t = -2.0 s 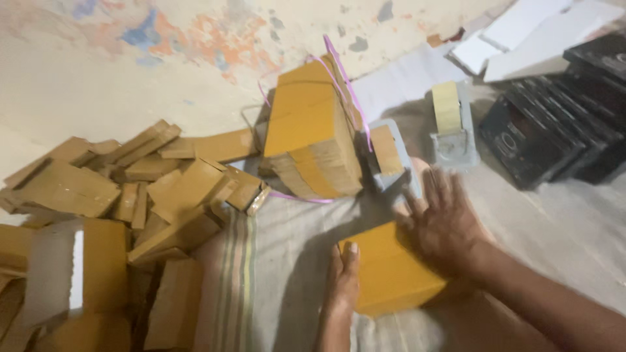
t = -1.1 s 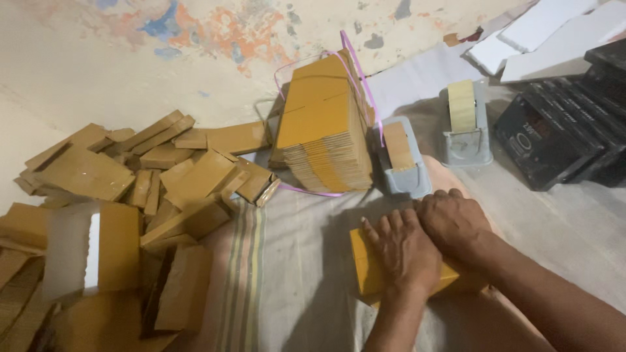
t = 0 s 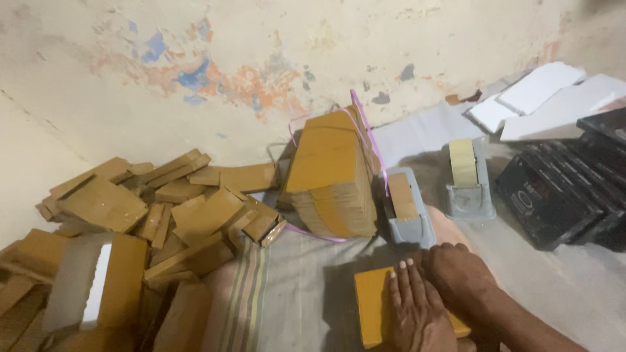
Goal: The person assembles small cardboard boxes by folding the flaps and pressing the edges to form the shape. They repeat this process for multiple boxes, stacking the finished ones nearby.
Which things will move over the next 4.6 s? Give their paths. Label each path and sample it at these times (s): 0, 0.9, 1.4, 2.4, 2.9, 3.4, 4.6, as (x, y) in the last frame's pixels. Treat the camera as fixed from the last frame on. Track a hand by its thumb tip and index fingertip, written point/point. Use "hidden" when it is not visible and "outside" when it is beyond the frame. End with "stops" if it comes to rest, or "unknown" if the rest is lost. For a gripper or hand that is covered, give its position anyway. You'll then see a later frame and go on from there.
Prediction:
small yellow-brown cardboard box: (409, 302) (422, 307) (405, 302) (414, 297) (418, 297) (416, 299) (419, 304)
left hand: (472, 339)/(414, 270) outside/(376, 278) (354, 287)/(367, 285) (351, 282)/(356, 280) (384, 304)/(369, 270) (386, 282)/(365, 249) (388, 289)/(379, 268)
right hand: (423, 276)/(426, 271) (456, 343)/(440, 274) (465, 328)/(442, 236) (442, 257)/(431, 254) (438, 286)/(442, 258) (444, 283)/(446, 258) (441, 296)/(442, 257)

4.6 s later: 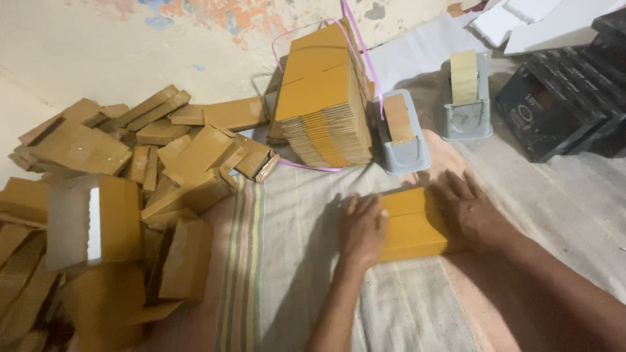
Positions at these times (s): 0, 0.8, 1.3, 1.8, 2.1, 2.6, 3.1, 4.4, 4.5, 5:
left hand: (383, 211)/(374, 193) (362, 223)/(346, 205) (364, 224)/(350, 207) (363, 223)/(352, 207) (362, 224)/(351, 210) (430, 263)/(409, 222) (428, 248)/(424, 222) (424, 246)/(419, 218) (413, 247)/(413, 219) (425, 246)/(420, 216)
right hand: (435, 213)/(436, 178) (367, 220)/(369, 193) (429, 201)/(438, 167) (367, 222)/(373, 203) (367, 225)/(366, 193) (424, 266)/(427, 214) (437, 254)/(438, 214) (436, 254)/(433, 213) (432, 255)/(434, 212) (438, 253)/(429, 212)

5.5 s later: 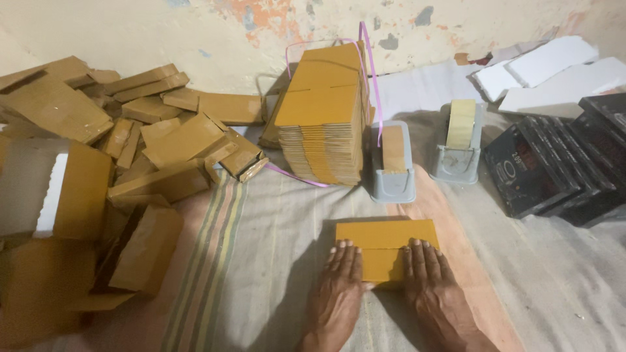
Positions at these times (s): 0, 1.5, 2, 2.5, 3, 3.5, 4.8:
left hand: (365, 279)/(356, 247) (370, 275)/(342, 248) (373, 289)/(372, 247) (373, 290)/(358, 245) (381, 257)/(360, 235) (372, 220)/(367, 222) (374, 228)/(362, 225)
right hand: (417, 284)/(410, 246) (419, 284)/(411, 245) (402, 284)/(398, 249) (377, 290)/(393, 238) (392, 278)/(406, 231) (390, 232)/(398, 219) (388, 231)/(401, 215)

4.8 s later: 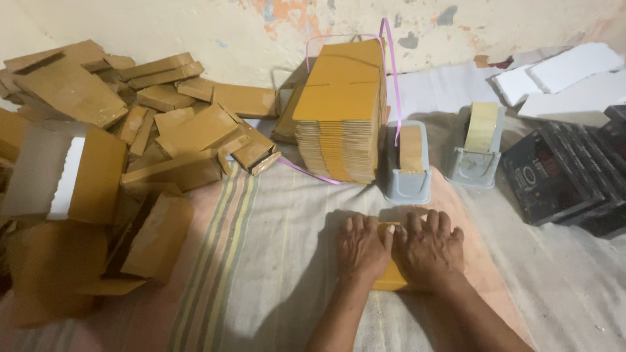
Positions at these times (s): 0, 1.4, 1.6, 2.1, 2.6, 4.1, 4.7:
small yellow-brown cardboard box: (399, 256) (399, 275) stops
left hand: (387, 228)/(374, 224) (388, 243)/(366, 241) (391, 249)/(366, 240) (385, 249)/(366, 234) (376, 243)/(365, 238) (377, 239)/(366, 236) (387, 249)/(365, 242)
right hand: (401, 232)/(414, 216) (422, 258)/(430, 242) (413, 277)/(407, 247) (419, 265)/(424, 233) (416, 261)/(426, 237) (419, 257)/(428, 237) (410, 256)/(427, 238)

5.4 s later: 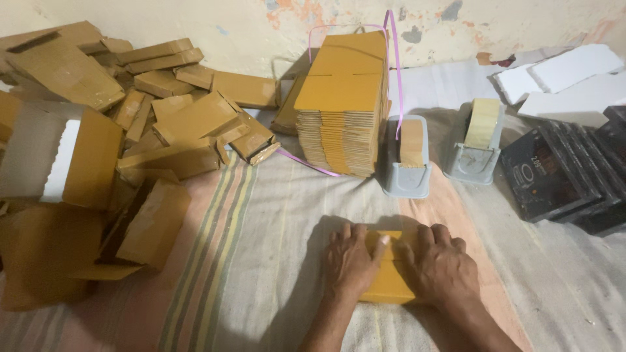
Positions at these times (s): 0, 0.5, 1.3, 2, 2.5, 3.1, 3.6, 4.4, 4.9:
left hand: (378, 241)/(360, 233) (380, 240)/(360, 229) (375, 238)/(361, 235) (368, 235)/(361, 233) (358, 233)/(352, 232) (391, 240)/(377, 221) (403, 243)/(383, 219) (378, 252)/(366, 225) (363, 260)/(358, 234)
right hand: (412, 250)/(424, 232) (409, 253)/(425, 233) (406, 249)/(424, 234) (397, 245)/(414, 219) (393, 244)/(405, 216) (420, 242)/(432, 221) (418, 243)/(432, 223) (401, 271)/(407, 231) (413, 276)/(418, 239)

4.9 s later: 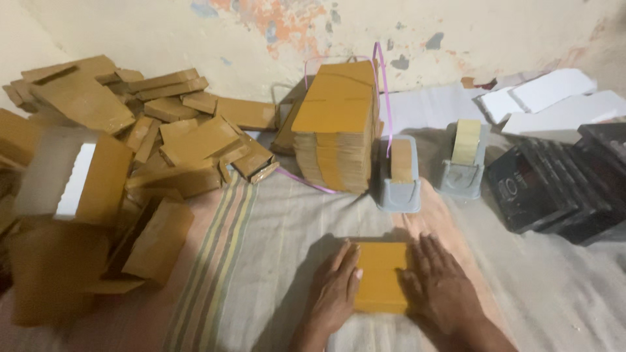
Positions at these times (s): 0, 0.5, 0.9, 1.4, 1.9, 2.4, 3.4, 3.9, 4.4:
small yellow-brown cardboard box: (384, 277) (390, 277) (393, 261) (386, 254) (384, 261) (377, 266) (388, 276) (390, 276) (384, 276)
left hand: (359, 273)/(354, 248) (380, 322)/(358, 256) (371, 298)/(358, 242) (359, 232)/(340, 215) (367, 237)/(341, 224) (368, 240)/(348, 236) (377, 248)/(359, 246) (367, 248)/(362, 236) (371, 245)/(364, 238)
right hand: (408, 288)/(411, 252) (415, 317)/(430, 254) (424, 295)/(421, 244) (418, 241)/(426, 219) (396, 250)/(413, 227) (381, 249)/(392, 226) (395, 267)/(404, 236) (375, 253)/(379, 248) (383, 250)/(389, 244)

